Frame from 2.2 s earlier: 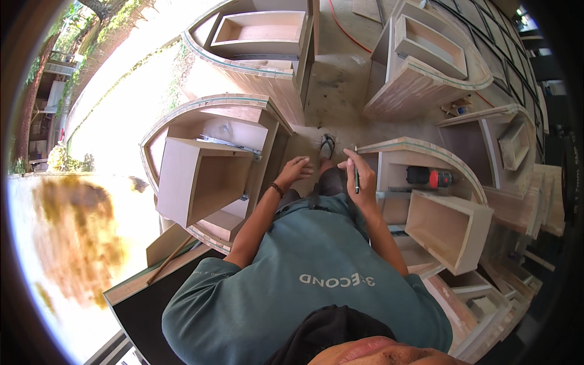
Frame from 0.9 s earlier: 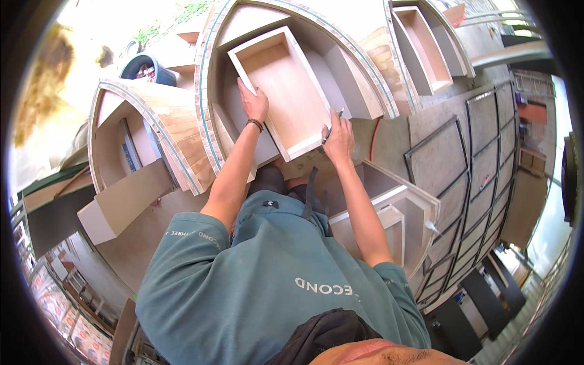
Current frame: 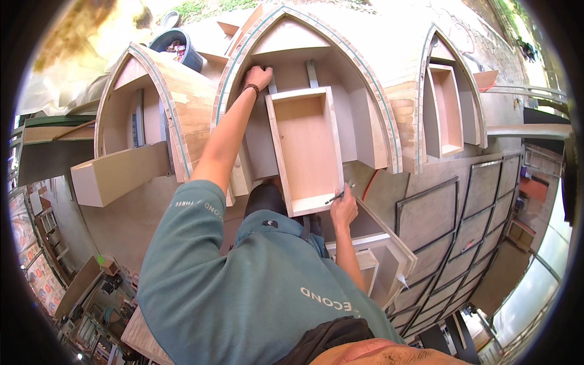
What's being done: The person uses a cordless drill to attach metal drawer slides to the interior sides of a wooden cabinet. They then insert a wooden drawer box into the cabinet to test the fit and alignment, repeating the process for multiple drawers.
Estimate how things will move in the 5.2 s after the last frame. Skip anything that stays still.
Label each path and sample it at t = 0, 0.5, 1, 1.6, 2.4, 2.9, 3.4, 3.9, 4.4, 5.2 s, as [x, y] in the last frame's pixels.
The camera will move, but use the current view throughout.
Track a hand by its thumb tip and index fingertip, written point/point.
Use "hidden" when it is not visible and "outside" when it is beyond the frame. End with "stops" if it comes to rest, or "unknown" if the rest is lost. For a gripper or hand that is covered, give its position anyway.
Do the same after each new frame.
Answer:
dark pencil: [338, 196] [338, 206] [339, 206] [340, 206] [336, 208] [335, 207] [336, 205] [337, 206] [341, 209] [343, 215]
wooden drawer box: [306, 151] [307, 160] [309, 159] [309, 160] [307, 159] [311, 160] [311, 157] [310, 160] [310, 164] [311, 170]
metal drawer slide: [272, 84] [275, 94] [275, 90] [277, 96] [274, 94] [273, 94] [273, 94] [273, 94] [273, 94] [267, 97]
metal drawer slide: [312, 75] [312, 75] [312, 75] [312, 75] [317, 85] [319, 90] [320, 89] [317, 87] [318, 92] [318, 92]
left hand: [269, 69]/[262, 71] [276, 71]/[267, 72] [278, 77]/[269, 83] [282, 82]/[271, 85] [310, 75]/[304, 71] [314, 70]/[312, 70] [314, 75]/[316, 74] [310, 89]/[312, 88] [303, 86]/[302, 82] [290, 103]/[281, 110]
right hand: [338, 192]/[346, 184] [339, 201]/[347, 194] [339, 201]/[347, 194] [339, 201]/[348, 196] [338, 202]/[346, 195] [337, 202]/[345, 194] [338, 200]/[345, 193] [337, 201]/[345, 195] [340, 203]/[347, 198] [341, 208]/[347, 202]

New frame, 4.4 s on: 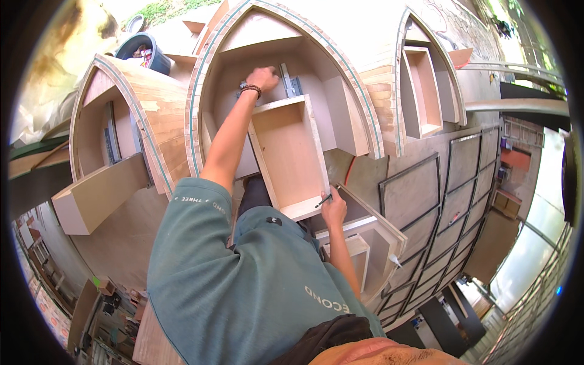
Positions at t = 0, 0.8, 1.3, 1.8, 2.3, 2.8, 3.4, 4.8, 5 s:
dark pencil: [326, 199] [329, 204] [327, 201] [329, 204] [329, 204] [328, 205] [327, 201] [350, 146] [335, 79]
left hand: [273, 78]/[271, 74] [262, 97]/[253, 106] [298, 113]/[290, 85] [294, 113]/[290, 88] [293, 114]/[292, 92] [293, 114]/[292, 94] [294, 95]/[294, 88] [255, 96]/[243, 92] [267, 110]/[247, 97]
right hand: [324, 193]/[330, 187] [326, 197]/[332, 191] [324, 193]/[330, 186] [326, 197]/[332, 191] [326, 198]/[333, 192] [326, 197]/[333, 191] [325, 195]/[332, 187] [343, 136]/[345, 128] [318, 81]/[319, 77]

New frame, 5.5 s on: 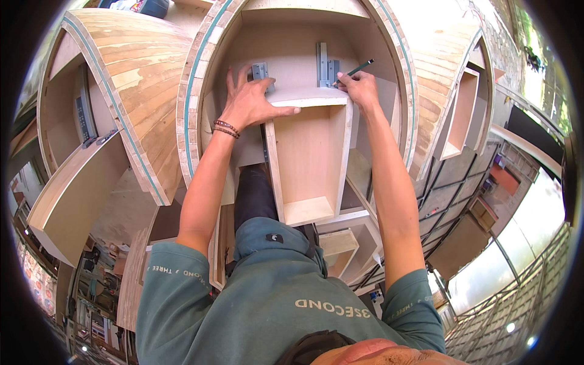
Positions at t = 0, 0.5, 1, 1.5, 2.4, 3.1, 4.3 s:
dark pencil: [354, 71] [351, 70] [351, 70] [297, 62] [284, 70] [384, 130] hidden
wooden drawer box: [307, 159] [308, 159] [309, 159] [309, 159] [308, 164] [307, 150] [366, 158]
left hand: [295, 115]/[268, 83] [296, 115]/[269, 84] [296, 114]/[271, 82] [297, 113]/[261, 66] [298, 120]/[266, 73] [286, 114]/[250, 82] [291, 157]/[273, 140]
right hand: [338, 75]/[340, 80] [335, 77]/[339, 82] [336, 78]/[341, 81] [282, 71]/[286, 74] [271, 85]/[279, 89] [354, 137]/[370, 143] [374, 139]/[385, 130]

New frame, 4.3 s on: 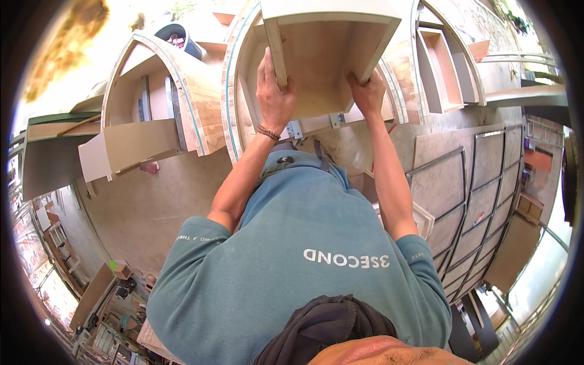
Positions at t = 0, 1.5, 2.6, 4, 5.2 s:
dark pencil: hidden hidden [391, 168] [466, 98] [468, 101]
wooden drawer box: [324, 55] [308, 84] [316, 94] stops
metal spoon: hidden hidden [449, 32] [442, 19] [433, 14]
left hand: [288, 77]/[269, 49] [287, 114]/[283, 109] [378, 153]/[373, 141] [407, 27]/[399, 23] [417, 19]/[412, 15]
right hand: [348, 72]/[357, 68] [334, 108]/[341, 99] [389, 164]/[378, 167] [466, 95]/[461, 99] [468, 99]/[462, 102]

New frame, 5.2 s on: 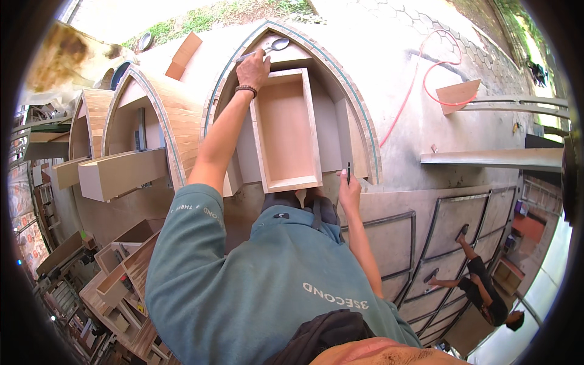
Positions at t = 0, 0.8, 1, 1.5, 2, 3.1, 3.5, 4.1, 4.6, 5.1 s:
dark pencil: [349, 173] [307, 92] [311, 101] [291, 74] [286, 82] [289, 107] [292, 118] [297, 122] [300, 123] [298, 117]
wooden drawer box: [287, 130] [287, 145] [288, 151] [292, 189] stops
metal drawer slide: hidden [261, 86] [261, 86] [258, 88] [259, 85] [261, 101] [261, 115] [261, 121] [262, 124] [262, 119]
metal drawer slide: hidden [299, 80] [299, 80] [299, 87] [298, 78] [304, 102] [305, 108] stops
left hand: [267, 60]/[260, 57] [255, 103]/[253, 94] [257, 96]/[256, 97] [269, 89]/[256, 91] [271, 89]/[261, 88] [274, 117]/[265, 115] [276, 127]/[266, 132] [261, 133]/[261, 131] [261, 136]/[261, 134] [264, 129]/[262, 129]
right hand: [343, 170]/[340, 173] [303, 100]/[307, 85] [306, 106]/[310, 94] [301, 82]/[302, 83] [285, 87]/[294, 88] [289, 114]/[300, 113] [296, 125]/[301, 126] [306, 130]/[308, 130] [307, 130]/[311, 131] [307, 124]/[309, 125]

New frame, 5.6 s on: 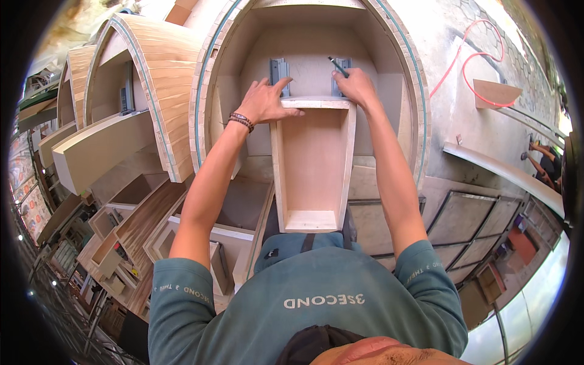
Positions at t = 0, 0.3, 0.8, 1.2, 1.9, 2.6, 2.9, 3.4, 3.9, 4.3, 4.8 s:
dark pencil: [339, 68] [339, 79] [360, 74] [358, 77] [358, 78] [298, 71] [300, 73] [299, 75] [310, 66] [374, 110] [346, 97]
wooden drawer box: [312, 166] [313, 163] [312, 158] [312, 157] [312, 158] [308, 153] [307, 153] [308, 154] [306, 159] [314, 151] [308, 111]
left hand: [303, 115]/[288, 82] [295, 118]/[289, 84] [294, 116]/[288, 82] [294, 115]/[288, 82] [294, 115]/[288, 82] [298, 110]/[269, 61] [296, 111]/[266, 62] [296, 112]/[267, 65] [298, 110]/[267, 64] [290, 147]/[270, 132] [282, 113]/[272, 110]
right hand: [338, 76]/[341, 83] [338, 83]/[345, 90] [343, 76]/[347, 83] [343, 87]/[349, 89] [342, 89]/[349, 91] [282, 83]/[288, 88] [284, 86]/[289, 91] [284, 90]/[290, 95] [295, 70]/[298, 77] [363, 103]/[373, 98] [343, 98]/[354, 101]

